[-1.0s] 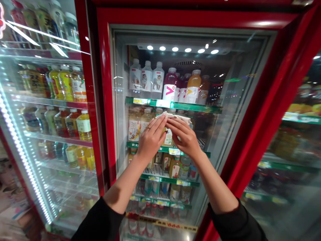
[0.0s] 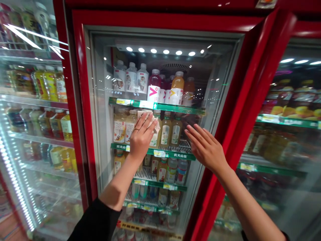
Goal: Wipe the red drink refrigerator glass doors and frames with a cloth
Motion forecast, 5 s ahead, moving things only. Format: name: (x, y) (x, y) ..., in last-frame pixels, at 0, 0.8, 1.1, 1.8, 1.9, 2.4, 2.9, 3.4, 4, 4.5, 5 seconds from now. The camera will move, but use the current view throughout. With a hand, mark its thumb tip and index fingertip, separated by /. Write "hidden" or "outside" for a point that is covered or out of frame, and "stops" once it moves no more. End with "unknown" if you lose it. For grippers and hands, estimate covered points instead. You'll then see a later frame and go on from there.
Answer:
small white wiping cloth: (148, 122) (163, 120) (179, 126) (185, 122) (195, 131) (208, 133) (210, 127) (210, 134) (210, 126) (210, 124) (212, 112)
left hand: (150, 130)/(159, 119) (161, 128)/(174, 117) (175, 136)/(190, 125) (184, 131)/(197, 117) (193, 136)/(206, 124) (205, 141)/(223, 130) (210, 138)/(229, 125) (207, 144)/(225, 132) (208, 138)/(225, 125) (204, 134)/(224, 121) (208, 123)/(228, 108)
right hand: (194, 142)/(184, 131) (203, 147)/(200, 136) (210, 142)/(218, 128) (214, 144)/(232, 129) (214, 144)/(233, 129) (218, 147)/(230, 131) (220, 148)/(232, 133) (222, 148)/(235, 132) (220, 148)/(229, 131) (223, 147)/(234, 133) (220, 146)/(234, 133)

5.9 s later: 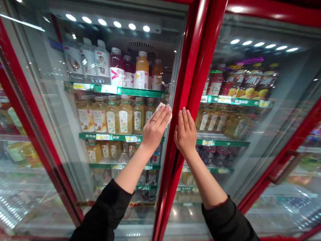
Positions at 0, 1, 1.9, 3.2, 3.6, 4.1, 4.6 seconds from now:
small white wiping cloth: (163, 112) (163, 122) (157, 127) (134, 125) (121, 119) (114, 119) (103, 114)
left hand: (162, 122)/(173, 109) (164, 133)/(173, 121) (158, 137)/(166, 126) (135, 133)/(139, 119) (124, 128)/(127, 113) (115, 128)/(120, 113) (115, 128)/(108, 111)
right hand: (177, 127)/(179, 111) (173, 133)/(176, 117) (168, 137)/(167, 122) (162, 137)/(168, 123) (146, 131)/(150, 115) (147, 132)/(150, 116) (132, 136)/(135, 116)

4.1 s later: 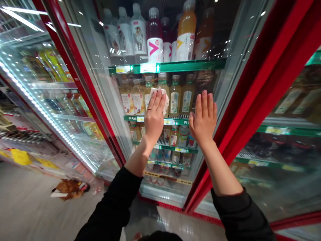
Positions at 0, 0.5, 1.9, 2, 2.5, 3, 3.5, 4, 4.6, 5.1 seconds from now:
small white wiping cloth: (159, 99) (147, 95) (128, 95) (122, 92) (122, 96) (128, 93) (132, 85) (120, 97) (100, 102) (93, 94)
left hand: (159, 109)/(166, 91) (158, 109)/(153, 90) (132, 109)/(131, 92) (128, 106)/(123, 89) (126, 109)/(124, 93) (130, 106)/(133, 92) (132, 101)/(139, 86) (124, 109)/(122, 95) (108, 112)/(101, 100) (103, 106)/(94, 93)
right hand: (190, 114)/(196, 94) (175, 118)/(179, 95) (148, 114)/(152, 99) (148, 114)/(152, 99) (149, 114)/(154, 100) (149, 115)/(153, 100) (151, 117)/(159, 101) (146, 116)/(146, 100) (126, 111)/(119, 95) (122, 112)/(109, 96)

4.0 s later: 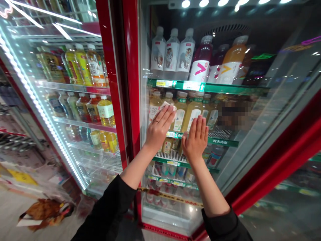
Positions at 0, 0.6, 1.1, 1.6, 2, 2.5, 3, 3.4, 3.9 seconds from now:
small white wiping cloth: (168, 111) (142, 114) (137, 104) (134, 113) (139, 114) (135, 123) (141, 113) (151, 118) (152, 124)
left hand: (165, 123)/(177, 111) (145, 125)/(149, 113) (141, 117)/(145, 105) (137, 125)/(137, 114) (141, 125)/(142, 114) (139, 129)/(123, 117) (132, 130)/(125, 116) (138, 130)/(132, 117) (138, 131)/(134, 120)
right hand: (185, 133)/(195, 117) (164, 125)/(170, 110) (161, 126)/(162, 110) (154, 126)/(150, 110) (155, 126)/(151, 111) (139, 129)/(134, 119) (146, 118)/(140, 111) (155, 123)/(151, 113) (157, 127)/(152, 120)

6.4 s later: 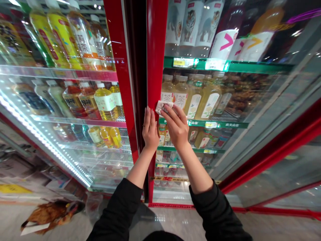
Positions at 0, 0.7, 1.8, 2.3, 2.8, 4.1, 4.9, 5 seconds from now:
small white wiping cloth: (165, 108) (174, 118) (197, 113) (198, 115) (196, 120) (214, 107) (219, 122) (226, 116)
left hand: (156, 123)/(152, 109) (157, 126)/(160, 113) (165, 130)/(173, 120) (163, 130)/(172, 119) (186, 131)/(191, 118) (196, 141)/(201, 126) (199, 141)/(194, 125) (198, 140)/(193, 125)
right hand: (168, 119)/(160, 111) (176, 128)/(169, 120) (198, 123)/(193, 114) (199, 125)/(193, 117) (199, 129)/(192, 121) (214, 119)/(210, 109) (222, 132)/(215, 124) (225, 126)/(219, 117)

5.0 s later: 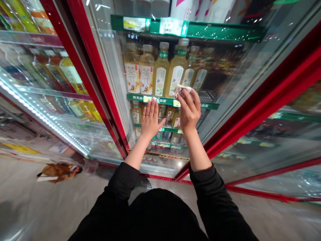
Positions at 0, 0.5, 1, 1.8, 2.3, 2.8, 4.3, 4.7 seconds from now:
small white wiping cloth: (182, 92) (193, 87) (184, 95) (179, 90) (182, 87) (190, 85) (213, 87) (220, 98)
left hand: (163, 118)/(157, 101) (164, 116)/(154, 100) (163, 117)/(153, 101) (173, 118)/(165, 101) (173, 117)/(164, 100) (172, 117)/(164, 100) (184, 122)/(183, 107) (188, 120)/(188, 106)
right hand: (182, 103)/(175, 92) (192, 100)/(184, 90) (185, 106)/(178, 95) (182, 102)/(174, 91) (182, 101)/(176, 89) (188, 99)/(182, 87) (210, 99)/(205, 89) (217, 108)/(212, 99)

